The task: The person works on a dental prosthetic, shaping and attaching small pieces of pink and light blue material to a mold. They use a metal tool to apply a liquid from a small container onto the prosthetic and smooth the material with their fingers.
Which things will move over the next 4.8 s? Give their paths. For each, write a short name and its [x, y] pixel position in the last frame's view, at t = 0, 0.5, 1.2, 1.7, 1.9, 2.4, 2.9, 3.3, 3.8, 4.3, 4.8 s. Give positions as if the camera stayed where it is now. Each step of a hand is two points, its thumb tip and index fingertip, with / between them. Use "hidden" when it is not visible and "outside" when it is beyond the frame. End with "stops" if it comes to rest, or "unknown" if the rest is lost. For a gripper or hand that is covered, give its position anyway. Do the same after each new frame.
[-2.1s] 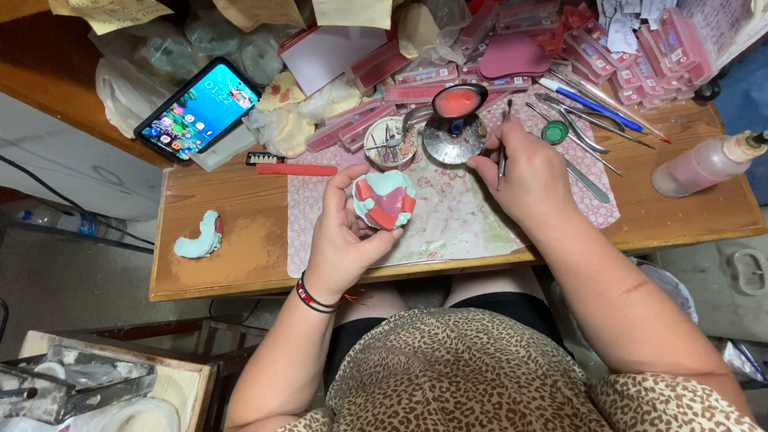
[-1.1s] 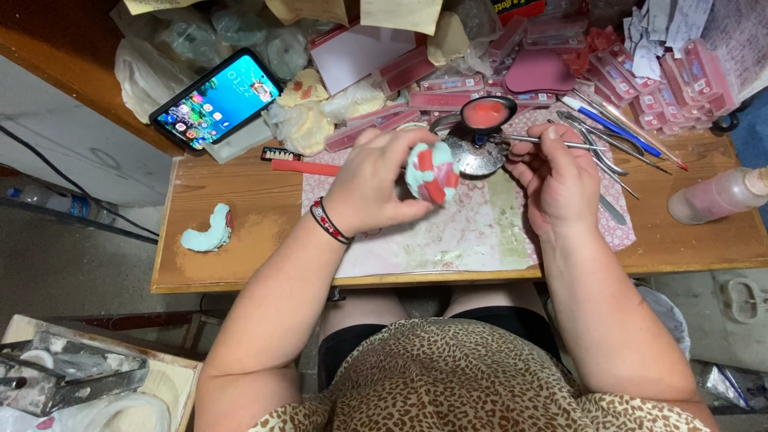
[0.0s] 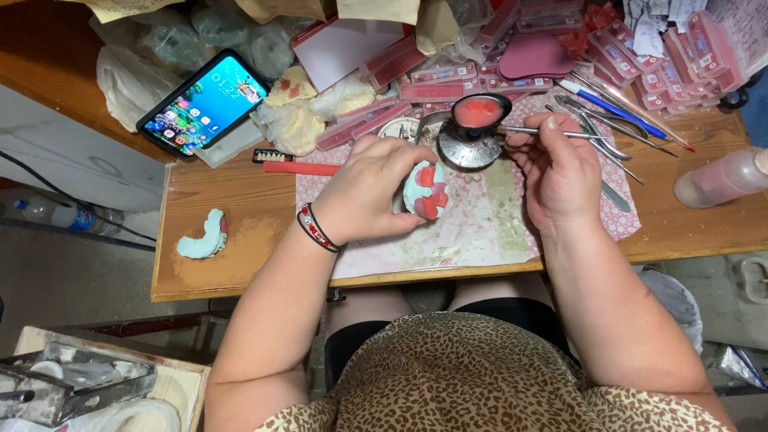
light blue dental mold with pink plate and red wax blocks: [425, 191] [406, 146] [424, 158] [418, 150] [419, 152] stops
left hand: [416, 221]/[432, 155] [413, 183]/[397, 107] [421, 191]/[415, 115] [419, 189]/[402, 101] [425, 191]/[407, 107] [425, 190]/[411, 108] [426, 193]/[409, 108] [427, 195]/[409, 116] [418, 191]/[403, 108] [421, 192]/[410, 119] [417, 188]/[410, 115]

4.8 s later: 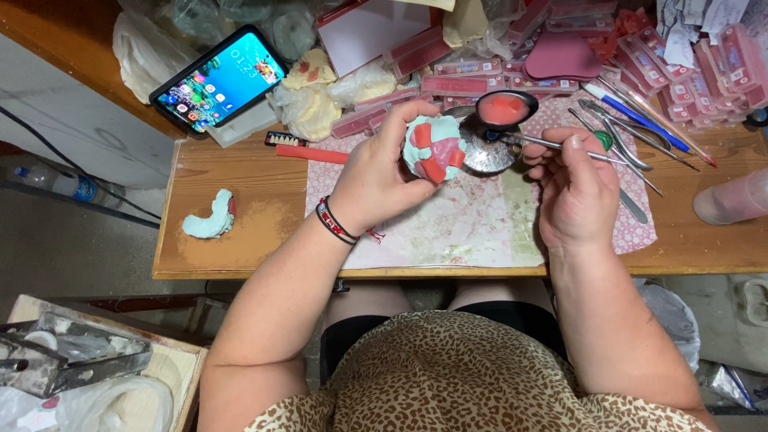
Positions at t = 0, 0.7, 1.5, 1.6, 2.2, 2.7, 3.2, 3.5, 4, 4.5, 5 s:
right hand: [574, 139]/[552, 134] [573, 139]/[553, 134] [572, 139]/[551, 133] [572, 138]/[551, 133] [558, 138]/[549, 133] [553, 139]/[549, 134] [578, 133]/[562, 128] [578, 135]/[562, 128] [577, 136]/[561, 130] [576, 136]/[560, 130] [575, 145]/[557, 137]

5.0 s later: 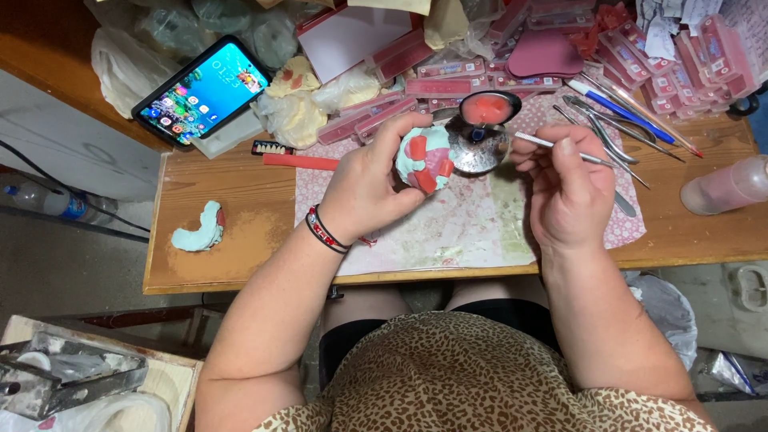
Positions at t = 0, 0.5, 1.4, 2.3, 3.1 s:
metal wax spatula: [557, 146] [521, 182] stops
right hand: [561, 143]/[544, 135] [519, 179]/[507, 171] [520, 181]/[507, 176] [523, 183]/[510, 177] [512, 181]/[503, 175]

